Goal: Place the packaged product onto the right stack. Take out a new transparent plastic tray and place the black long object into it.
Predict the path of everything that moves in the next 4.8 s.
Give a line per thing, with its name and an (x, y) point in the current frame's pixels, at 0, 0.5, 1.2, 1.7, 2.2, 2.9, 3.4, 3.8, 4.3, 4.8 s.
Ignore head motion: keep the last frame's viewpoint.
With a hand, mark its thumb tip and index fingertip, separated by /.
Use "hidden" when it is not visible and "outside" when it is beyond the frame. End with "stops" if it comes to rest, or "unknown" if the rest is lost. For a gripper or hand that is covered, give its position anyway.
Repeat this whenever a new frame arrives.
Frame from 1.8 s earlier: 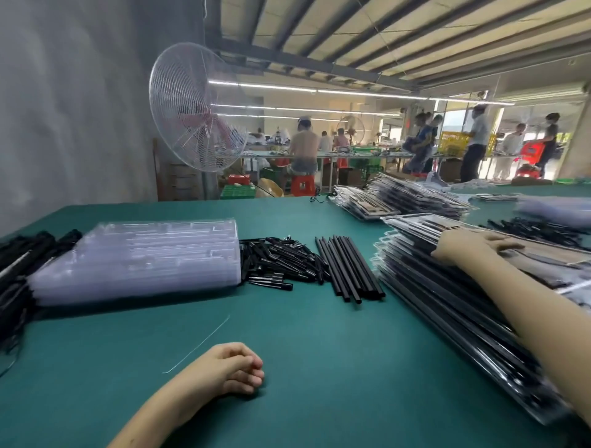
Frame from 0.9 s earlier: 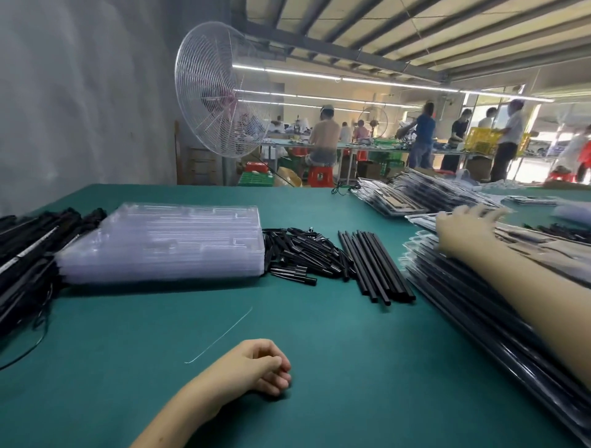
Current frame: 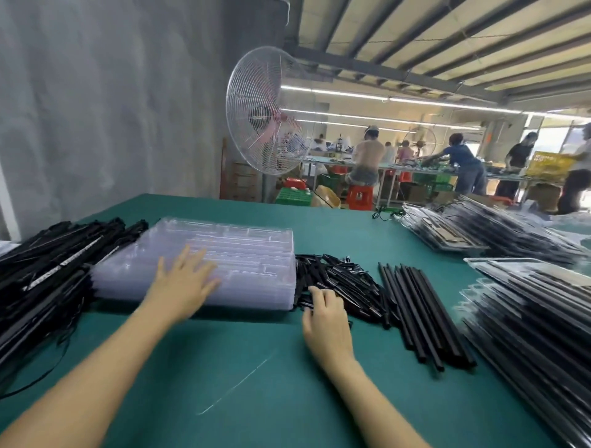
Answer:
transparent plastic tray: hidden (216, 246) (211, 246) (212, 242) (214, 244) (206, 205) (197, 207) (231, 366) (259, 404) (263, 392)
left hand: (218, 278)/(216, 260) (211, 269)/(211, 278) (199, 250)/(205, 260) (205, 229)/(215, 238) (220, 244)/(210, 241) (216, 189)/(210, 189) (213, 212)/(201, 218) (222, 421)/outside (231, 412)/(235, 399) (150, 333)/(151, 338)
right hand: (309, 308)/(310, 289) (278, 289)/(283, 266) (238, 321)/(237, 299) (240, 320)/(242, 304) (248, 257)/(254, 264) (248, 275)/(255, 261) (258, 264)/(255, 260) (351, 258)/(314, 276) (351, 333)/(356, 324) (412, 326)/(412, 320)

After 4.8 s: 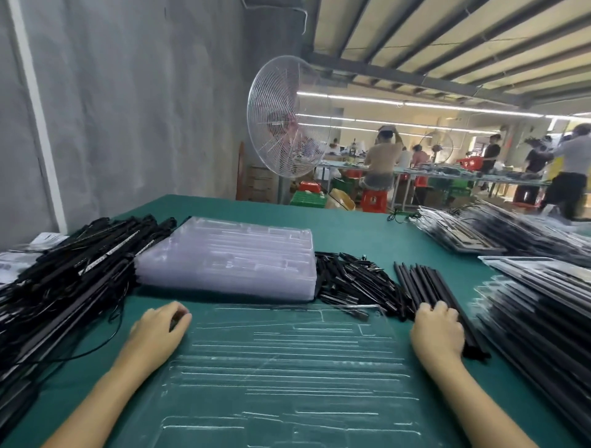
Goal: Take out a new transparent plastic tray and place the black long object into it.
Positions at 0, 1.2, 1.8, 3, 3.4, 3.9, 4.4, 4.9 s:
transparent plastic tray: (286, 374) (293, 381) (294, 364) (299, 372) (300, 369) (280, 360) (297, 352) (298, 342)
long black rod: (434, 309) (445, 334) (402, 266) (314, 364) (317, 363) (289, 358) (297, 355) (298, 341)
left hand: (187, 316)/(187, 320) (204, 310)/(192, 308) (208, 290)/(213, 293) (231, 353)/(235, 350) (232, 353)/(232, 352) (209, 366)/(210, 346) (230, 356)/(221, 336) (240, 344)/(227, 328)
right hand: (426, 319)/(426, 314) (443, 340)/(444, 343) (343, 313)/(345, 308) (352, 319)/(344, 324) (404, 367)/(406, 363) (424, 311)/(416, 309) (405, 308)/(407, 304) (376, 304)/(369, 291)

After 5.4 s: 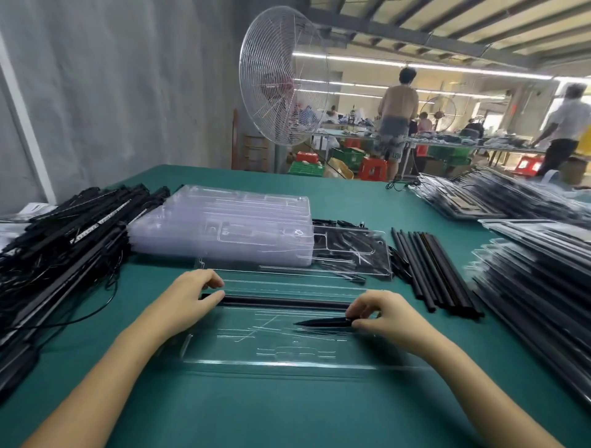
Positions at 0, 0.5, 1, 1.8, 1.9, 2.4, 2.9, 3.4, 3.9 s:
black folding light bar with USB cable: hidden hidden hidden hidden hidden hidden hidden (81, 276) (80, 291)
left hand: (223, 290)/(224, 286) (213, 286)/(218, 287) (202, 282)/(205, 275) (95, 250)/(70, 245) (100, 244)/(76, 241) (126, 248)/(93, 245) (113, 266)/(77, 246) (95, 240)/(87, 252) (96, 272)/(92, 259)
right hand: (353, 324)/(345, 318) (351, 328)/(348, 325) (356, 298)/(358, 305) (341, 301)/(336, 279) (341, 301)/(337, 279) (353, 341)/(345, 313) (341, 317)/(338, 298) (342, 309)/(339, 290) (345, 315)/(342, 299)

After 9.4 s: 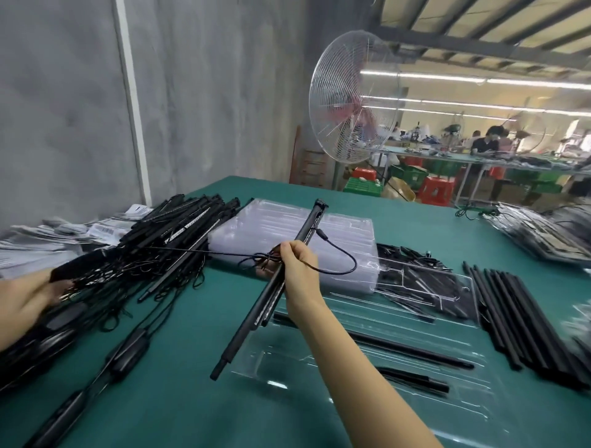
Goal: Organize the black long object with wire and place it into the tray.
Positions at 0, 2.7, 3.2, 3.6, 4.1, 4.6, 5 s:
black folding light bar with USB cable: (277, 277) hidden (519, 308) (542, 274) (490, 227) (409, 298) (396, 322)

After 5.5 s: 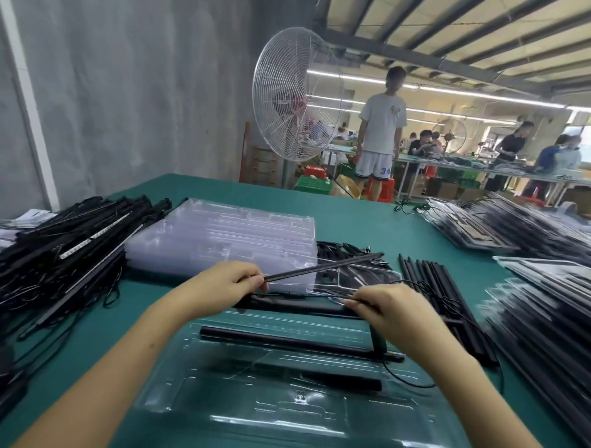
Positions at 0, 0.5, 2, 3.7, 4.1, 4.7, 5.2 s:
black folding light bar with USB cable: (332, 308) (324, 336) (316, 304) (364, 351) (365, 338) (349, 277) (335, 383)
left hand: (262, 275)/(268, 292) (265, 301)/(235, 314) (246, 278)/(244, 287) (268, 331)/(285, 333) (256, 311)/(270, 321) (236, 294)/(253, 283) (232, 345)/(241, 318)
right hand: (343, 299)/(350, 306) (431, 277)/(431, 279) (430, 275)/(434, 287) unknown

